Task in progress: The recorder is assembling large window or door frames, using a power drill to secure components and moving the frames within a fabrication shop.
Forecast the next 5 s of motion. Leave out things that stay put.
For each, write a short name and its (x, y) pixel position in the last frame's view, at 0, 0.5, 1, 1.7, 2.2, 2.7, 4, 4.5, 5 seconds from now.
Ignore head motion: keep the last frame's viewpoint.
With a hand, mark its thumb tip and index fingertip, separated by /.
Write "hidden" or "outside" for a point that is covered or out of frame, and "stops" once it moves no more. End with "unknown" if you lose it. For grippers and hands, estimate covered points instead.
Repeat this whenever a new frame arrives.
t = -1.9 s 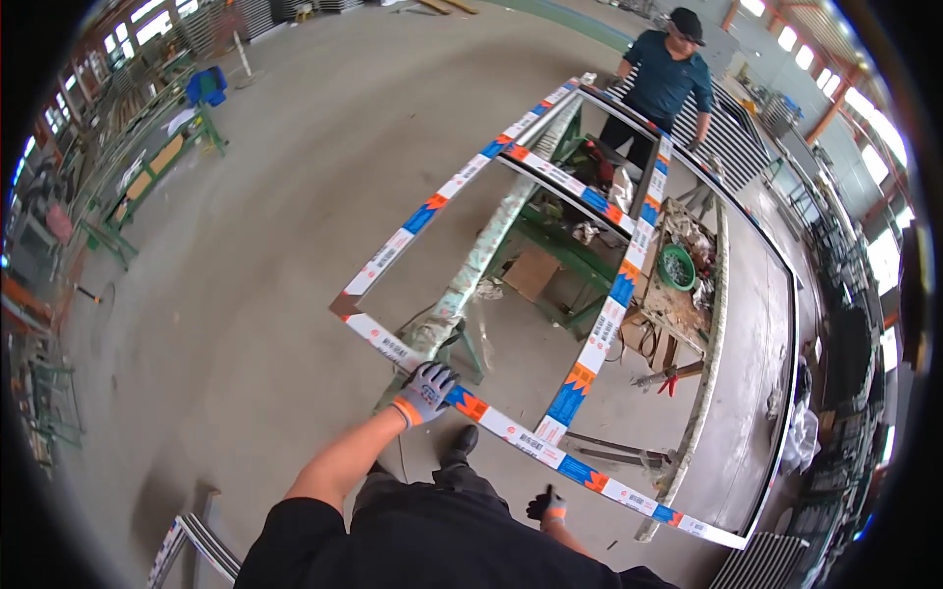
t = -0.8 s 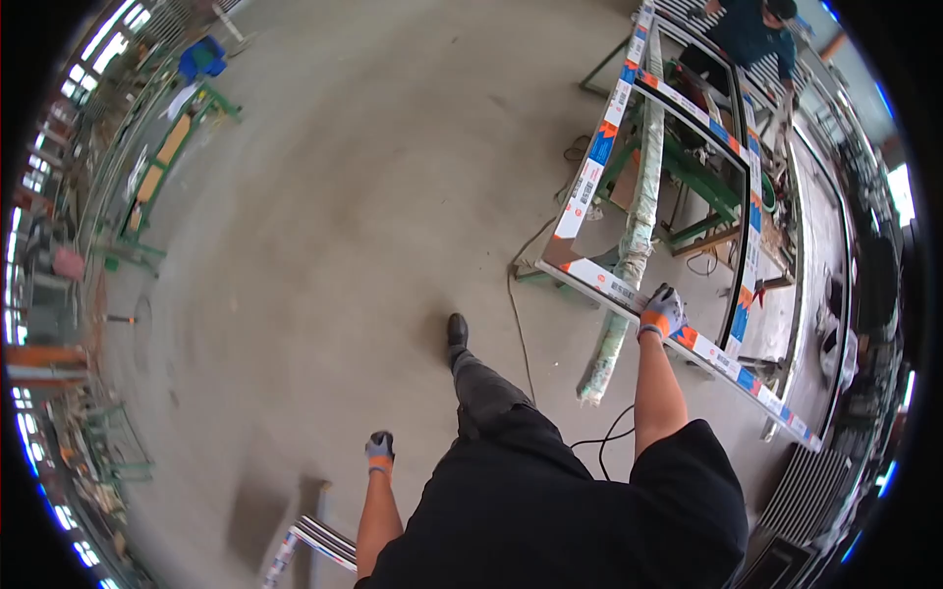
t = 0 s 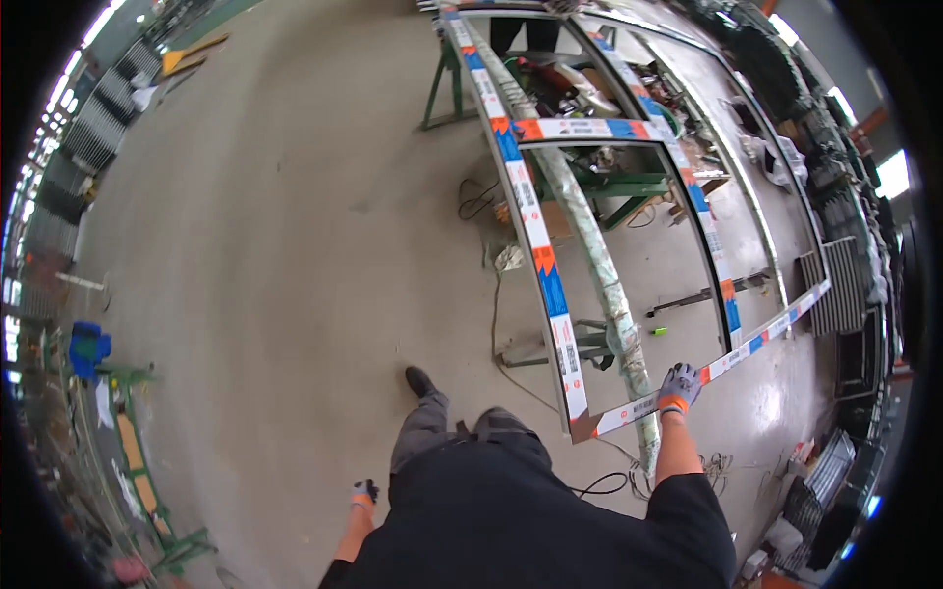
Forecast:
dirty white rag: hidden hidden hidden hidden (612, 151) (526, 137) (505, 109) (505, 102) (494, 85)
left hand: (369, 474)/(370, 477) (354, 218)/(348, 222) (536, 210)/(541, 208) (535, 213)/(538, 210) (518, 154)/(530, 145) (495, 139)/(517, 125) (499, 109)/(498, 105) (500, 111)/(502, 108) (493, 90)/(487, 88)
right hand: (672, 369)/(677, 368) (644, 269)/(650, 270) (612, 171)/(609, 169) (652, 189)/(647, 183) (642, 159)/(637, 154) (527, 145)/(541, 148) (535, 204)/(540, 207) stops

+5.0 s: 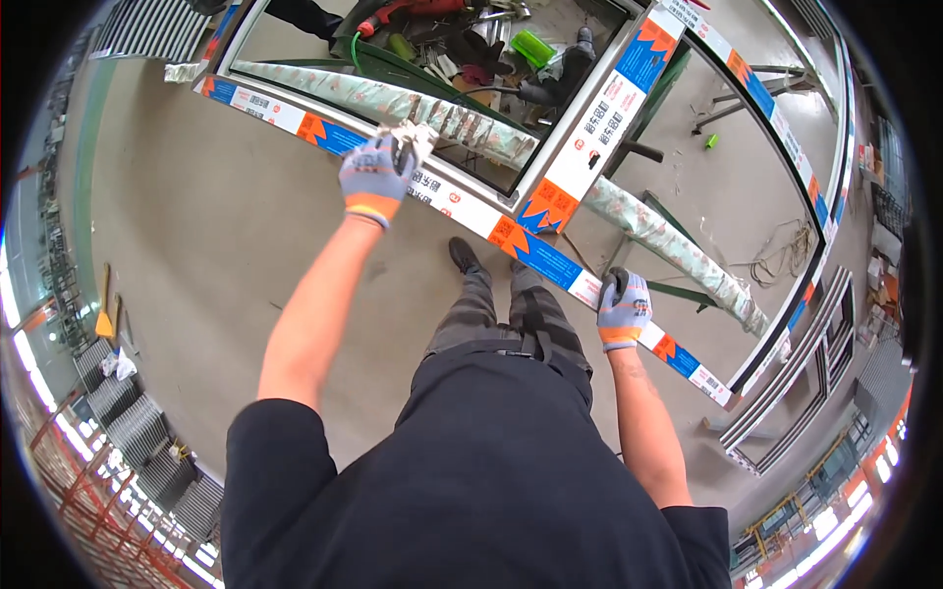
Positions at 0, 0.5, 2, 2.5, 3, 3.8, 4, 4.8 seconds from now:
dirty white rag: (411, 141) (351, 117) (615, 162) (610, 148) (684, 35) outside outside (653, 1)
left hand: (420, 154)/(406, 154) (354, 124)/(332, 118) (605, 159)/(608, 138) (601, 156)/(607, 127) (679, 37)/(668, 21) outside outside (642, 1)/outside
right hand: (613, 280)/(618, 274) (611, 283)/(612, 279) (614, 293)/(623, 289) stops

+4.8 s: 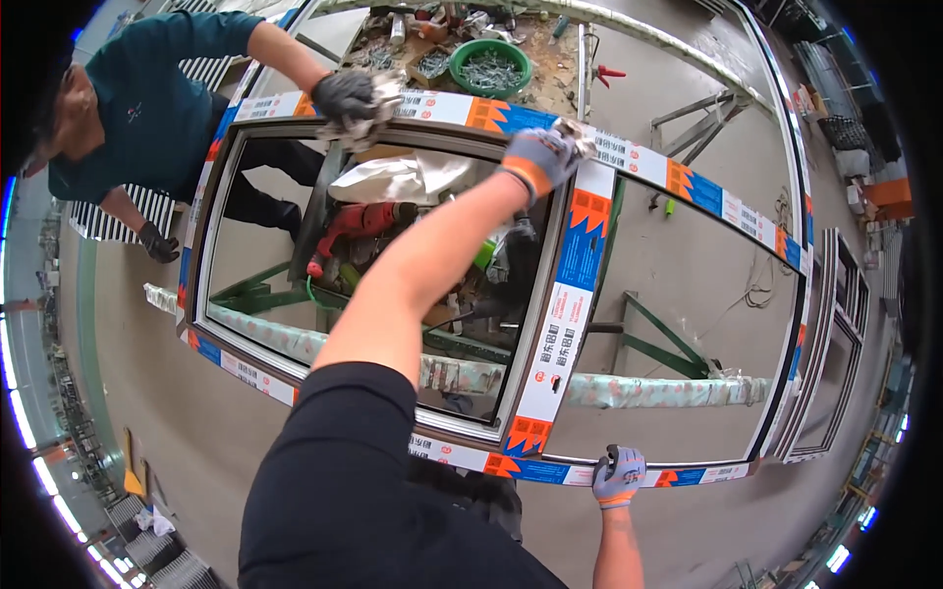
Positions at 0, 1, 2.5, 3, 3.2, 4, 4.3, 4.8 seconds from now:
dirty white rag: (575, 141) (551, 122) (382, 86) (606, 173) (583, 294) (379, 410) (499, 415) (350, 373)
left hand: (563, 149)/(553, 144) (555, 129)/(536, 130) (445, 101)/(425, 106) (614, 196)/(592, 187) (582, 326)/(584, 295) (399, 432)/(384, 424) (511, 443)/(496, 431) (364, 396)/(349, 391)

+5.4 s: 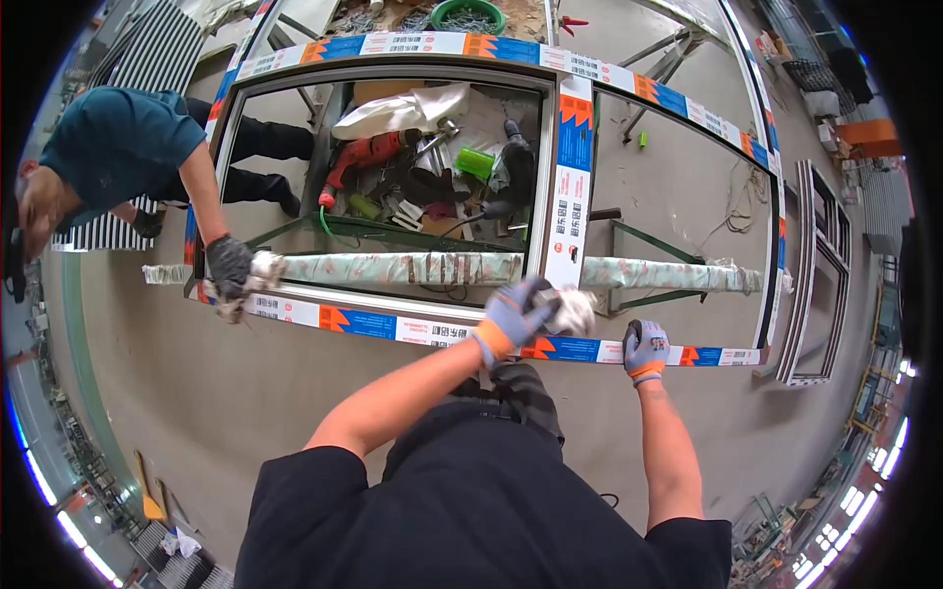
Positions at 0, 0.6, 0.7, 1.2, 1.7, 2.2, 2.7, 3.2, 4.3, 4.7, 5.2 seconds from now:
dirty white rag: (569, 311) (454, 95) (486, 106) (456, 137) stops
dark grey corded power drill: (514, 171) (514, 171) (514, 171) (514, 171) (482, 191) (470, 372) (471, 447) (427, 482) (365, 428) stops
left hand: (553, 299)/(545, 286) (476, 105)/(465, 112) (473, 114)/(448, 116) (506, 218)/(482, 203) (450, 227)/(436, 207) (409, 431)/(396, 389) (422, 482)/(415, 456) (271, 340)/(268, 328) (473, 331)/(512, 329) (473, 332)/(509, 341) (470, 324)/(507, 331)
right hand: (632, 330)/(634, 326) (626, 334)/(631, 329) (624, 334)/(630, 328) (628, 332)/(633, 328) (627, 331)/(635, 326) (627, 320)/(642, 310) (497, 482)/(470, 430) (431, 502)/(428, 464) (337, 434)/(370, 409) (334, 433)/(368, 407) (335, 428)/(366, 398)

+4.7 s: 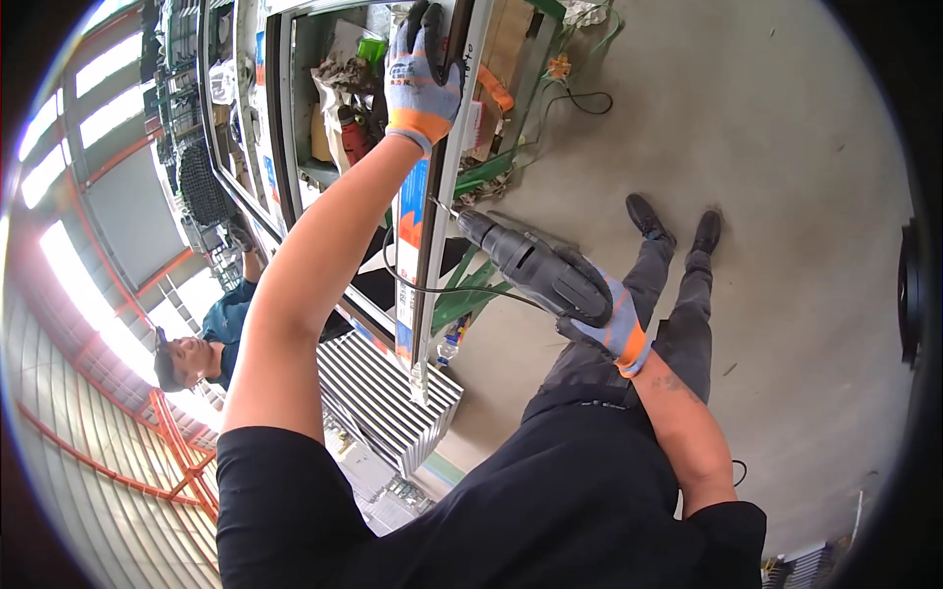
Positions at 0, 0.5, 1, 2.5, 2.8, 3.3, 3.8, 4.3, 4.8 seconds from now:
dark grey corded power drill: (545, 272) (534, 267) (530, 257) (522, 258) (520, 254) (516, 247) (514, 249) (511, 245) (505, 233)
left hand: (458, 59)/(444, 10) (448, 63)/(435, 14) (445, 62)/(440, 13) stops
right hand: (561, 329)/(565, 255) (544, 321)/(545, 248) (540, 315)/(542, 242) (541, 316)/(537, 252) (539, 317)/(534, 252) (538, 306)/(532, 250) (539, 307)/(530, 261) (536, 302)/(530, 265) (528, 288)/(525, 257)

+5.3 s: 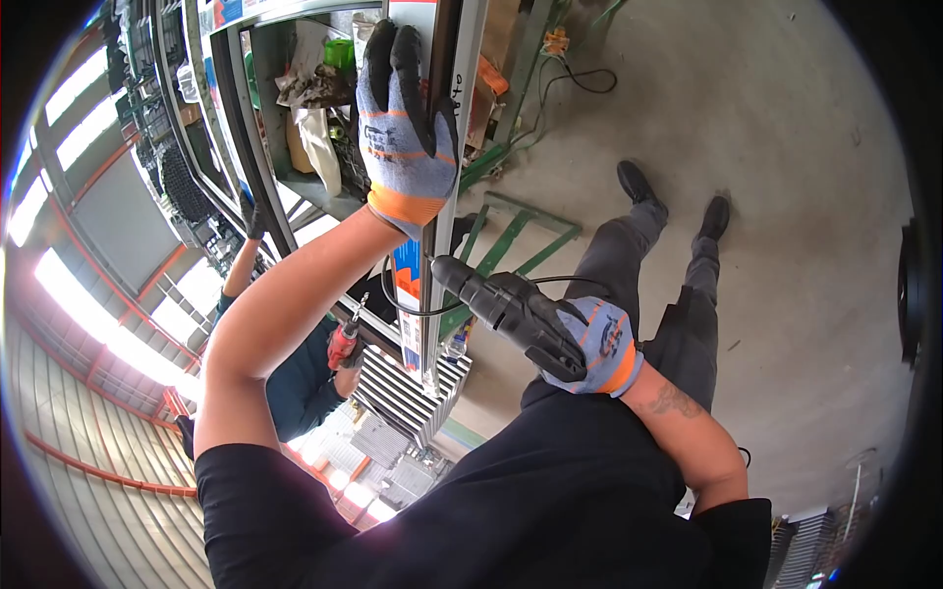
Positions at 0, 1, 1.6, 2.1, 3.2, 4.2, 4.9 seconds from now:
dark grey corded power drill: (519, 317) (512, 305) (580, 378) (539, 416) (491, 391) (482, 384) (482, 386)
left hand: (429, 106)/(416, 33) (435, 103)/(416, 25) (443, 97)/(405, 28) (464, 212)/(414, 166) (419, 269)/(417, 251) (419, 268)/(421, 250) (427, 282)/(423, 257)
right hand: (545, 359)/(543, 319) (541, 348)/(531, 294) (599, 419)/(598, 376) (556, 435)/(548, 417) (509, 415)/(501, 385) (499, 408)/(493, 376) (498, 405)/(495, 378)

